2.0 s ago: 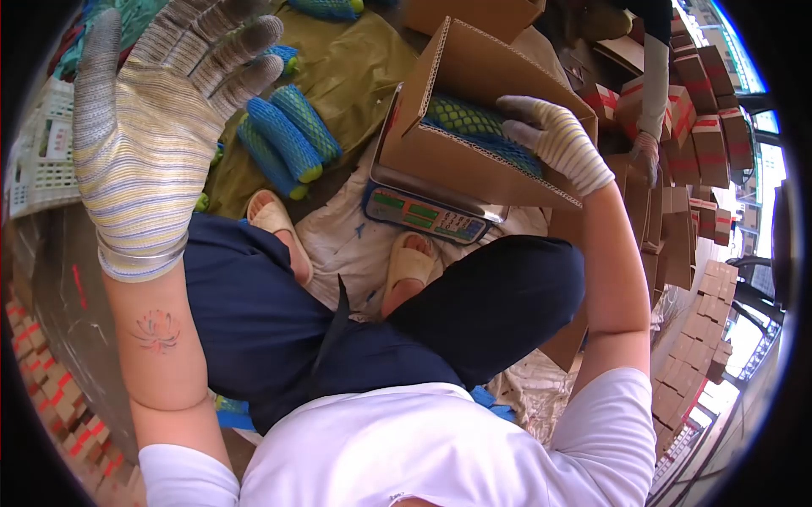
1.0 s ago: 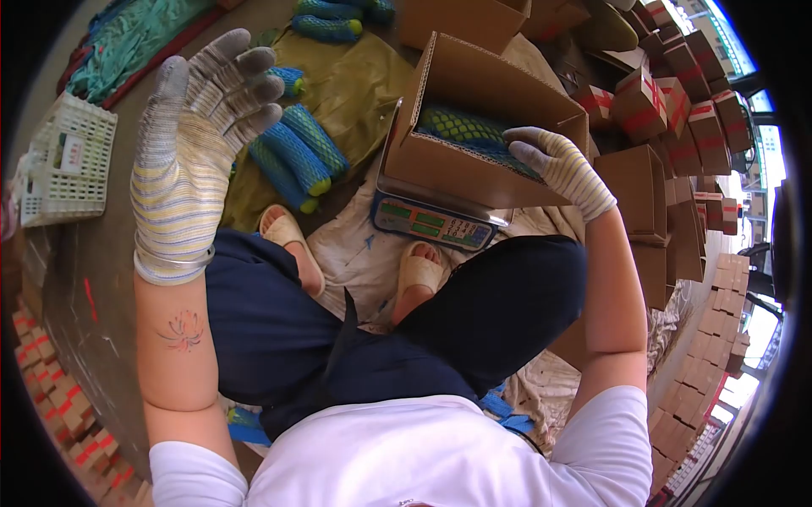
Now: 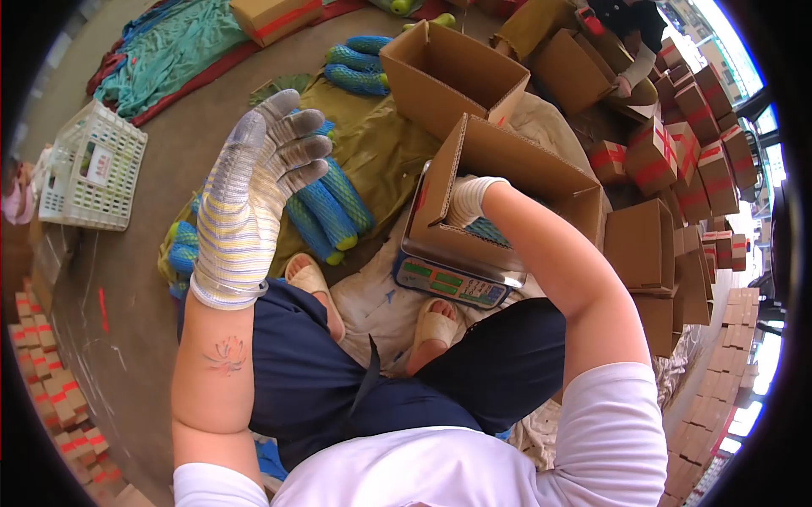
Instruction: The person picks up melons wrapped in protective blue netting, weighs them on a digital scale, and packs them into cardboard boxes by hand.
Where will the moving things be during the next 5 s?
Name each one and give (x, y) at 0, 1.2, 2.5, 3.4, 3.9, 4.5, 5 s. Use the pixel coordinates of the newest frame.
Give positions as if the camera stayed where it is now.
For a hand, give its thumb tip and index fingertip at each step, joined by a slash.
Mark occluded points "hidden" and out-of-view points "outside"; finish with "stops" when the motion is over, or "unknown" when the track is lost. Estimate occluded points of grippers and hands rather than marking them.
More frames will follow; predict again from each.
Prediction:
open cardboard box: (507, 196) (507, 196) (507, 196) (510, 187) (621, 231) (625, 262) (625, 262)
open cardboard box: (450, 76) (450, 76) (450, 76) (450, 76) (450, 76) (450, 76) (503, 131)
large melon in blue netting: hidden (181, 200) (195, 190) (234, 161) (247, 164) (269, 157) (255, 170)
melon in blue netting: (327, 213) (312, 198) (496, 233) hidden hidden hidden hidden
left hand: (237, 120)/(293, 100) (115, 171)/(145, 151) (143, 158)/(175, 148) (196, 117)/(219, 118) (205, 126)/(226, 119) (230, 110)/(250, 113) (202, 130)/(243, 119)
right hand: (455, 229)/(442, 209) (319, 221)/(348, 195) (563, 225)/(565, 211) (547, 218)/(550, 202) (645, 236)/(646, 229) (487, 96)/(498, 63) (580, 199)/(585, 186)

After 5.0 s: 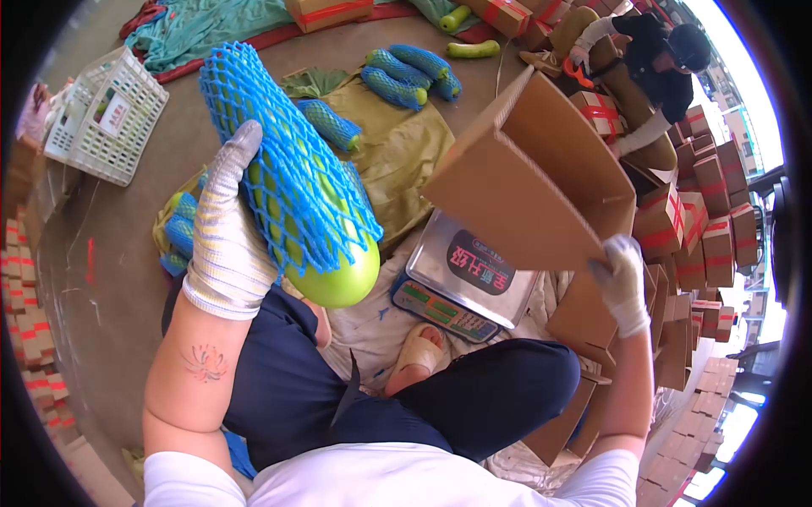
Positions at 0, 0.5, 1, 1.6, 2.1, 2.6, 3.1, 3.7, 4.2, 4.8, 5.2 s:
open cardboard box: (533, 177) (508, 260) stops
large melon in blue netting: (292, 175) (414, 262) (574, 239) hidden hidden hidden hidden hidden hidden hidden hidden
melon in blue netting: (359, 190) (359, 190) (359, 190) (354, 202) (251, 148) (203, 249) (192, 155) (581, 236) (512, 230) hidden hidden
melon in blue netting: (316, 220) (316, 220) (316, 220) (316, 220) (315, 218) (537, 230) (512, 255) (524, 235) hidden hidden hidden
melon in blue netting: (330, 124) (330, 124) (330, 124) (330, 124) (330, 124) (330, 124) (330, 124) (330, 124) (329, 122) (280, 178) (280, 178)
left hand: (246, 120)/(290, 116) (334, 244)/(423, 189) (184, 193)/(205, 180) (364, 211)/(372, 207) (239, 141)/(252, 136) (177, 243)/(197, 236) (139, 129)/(202, 102) (371, 101)/(375, 101) (339, 134)/(337, 113) (340, 133)/(333, 121) (340, 139)/(333, 123)
right hand: (594, 261)/(601, 251) (542, 363)/(537, 260) (570, 275)/(577, 231) (530, 222)/(523, 217) (315, 256)/(334, 221) (577, 339)/(563, 266) (539, 271)/(536, 239) (572, 282)/(596, 224) (534, 207)/(533, 190) (397, 84)/(401, 73) (394, 74)/(400, 68)

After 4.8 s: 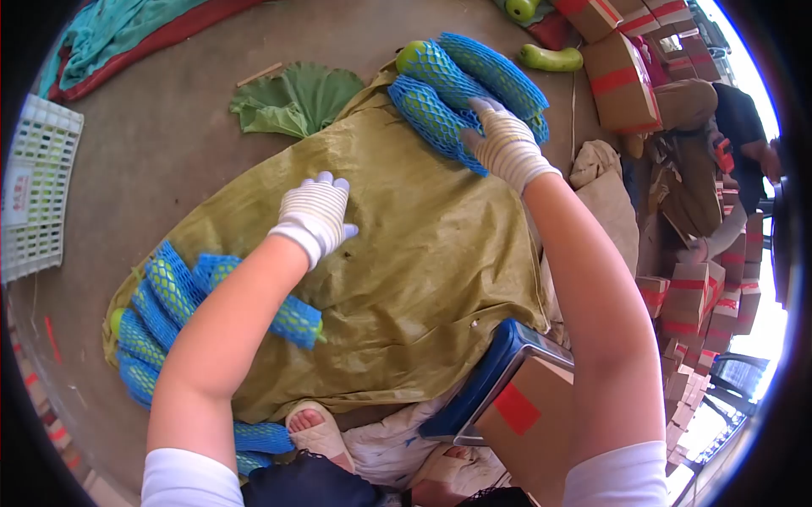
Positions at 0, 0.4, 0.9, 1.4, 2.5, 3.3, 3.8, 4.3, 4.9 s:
open cardboard box: (539, 425) (539, 425) (539, 425) (539, 425) (539, 425) (589, 419) (644, 409) (616, 414) (620, 407)
melon in blue netting: (450, 82) (445, 92) (441, 131) (516, 241) (589, 440) (589, 440) hidden hidden hidden
left hand: (353, 229)/(337, 198) (351, 233)/(335, 189) (348, 234)/(336, 187) (390, 292)/(420, 274) unknown
right hand: (467, 135)/(472, 106) (458, 104)/(461, 86) (429, 164)/(460, 135) (464, 242)/(475, 213) (616, 467)/(631, 448) (585, 483)/(595, 471) (664, 446)/(670, 434) (612, 435)/(615, 431) (604, 445)/(623, 439)

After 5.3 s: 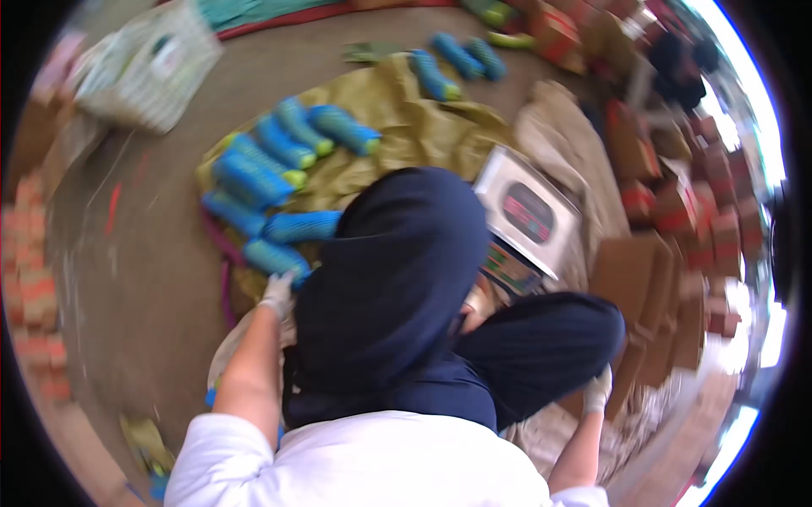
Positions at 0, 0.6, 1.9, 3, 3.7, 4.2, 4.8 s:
left hand: (313, 266)/(303, 267) (472, 354)/(465, 343) (328, 284)/(328, 286) (329, 277)/(334, 280) (305, 317)/(304, 318) (328, 152)/(324, 145) (377, 69)/(364, 47)
right hand: (592, 365)/(597, 354) (467, 503)/outside (541, 401)/(539, 396) (584, 337)/(576, 328) (542, 356)/(530, 348) (527, 305)/(513, 305) (440, 132)/(447, 127)

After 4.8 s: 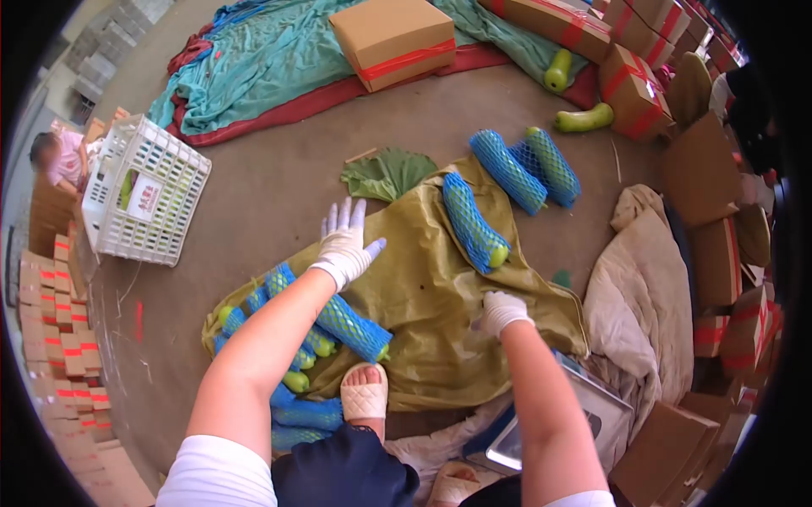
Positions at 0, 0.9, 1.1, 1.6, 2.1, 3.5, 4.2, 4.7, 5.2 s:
cardboard box with red tape: (393, 41) (417, 34) (421, 48) (466, 133) (642, 382) (612, 435) stops
curved melon in blue netting: (473, 224) (473, 224) (473, 224) (473, 224) (473, 224) (438, 203) (438, 209) (437, 207) (370, 184)
melon in blue netting: (507, 171) (507, 171) (507, 171) (507, 171) (507, 171) (502, 162) (476, 222) (472, 222) (417, 171)
melon in loose blue netting: (551, 166) (551, 166) (551, 166) (551, 166) (551, 166) (551, 166) (546, 160) (526, 163) hidden
left hand: (380, 240)/(358, 197) (404, 67)/(401, 16) (407, 58)/(397, 43) (397, 210)/(399, 191) (565, 419)/(601, 408) (418, 192)/(454, 197) (410, 191)/(444, 195) (415, 186)/(447, 191) (360, 156)/(398, 140)
right hand: (474, 329)/(488, 310) (466, 318)/(478, 302) (471, 313)/(478, 301) (450, 342)/(457, 316) (622, 478)/(632, 465) (512, 197)/(528, 177) (546, 180)/(572, 158) (518, 174)/(542, 154) unknown

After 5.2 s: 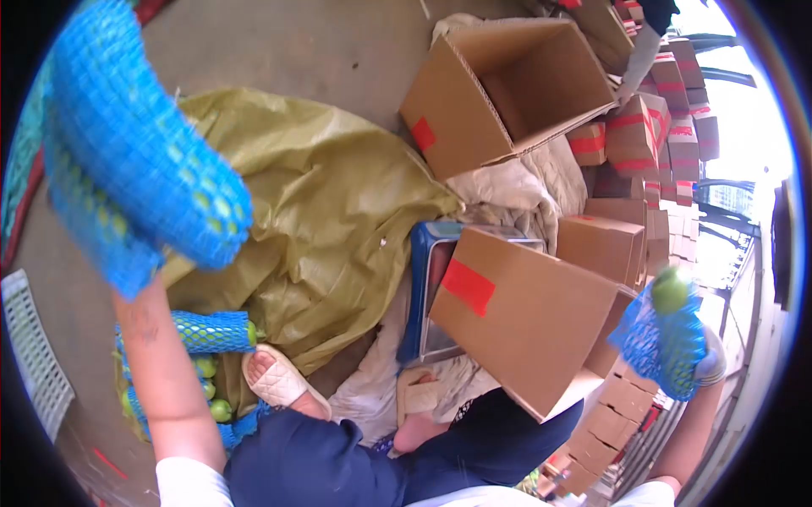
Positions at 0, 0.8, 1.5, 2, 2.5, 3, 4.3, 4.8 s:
melon in blue netting: (207, 332) (207, 332) (207, 332) (207, 332) (205, 343) (201, 459) (598, 470) hidden
curved melon in blue netting: (95, 203) outside outside (627, 377) (564, 358) hidden hidden hidden
melon in blue netting: (146, 133) outside (539, 322) (561, 388) hidden hidden hidden hidden
melon in loose blue netting: (667, 332) (544, 373) (544, 373) hidden hidden hidden hidden hidden
melon in blue netting: hidden hidden hidden (277, 462) (277, 462) (277, 462) outside (612, 483)
right hand: (688, 366)/(672, 316) (628, 474)/(648, 435) (548, 329)/(554, 296) (630, 398)/(647, 344) (541, 365)/(545, 324) outside/(502, 489) (585, 476)/(608, 458) outside/(645, 483)

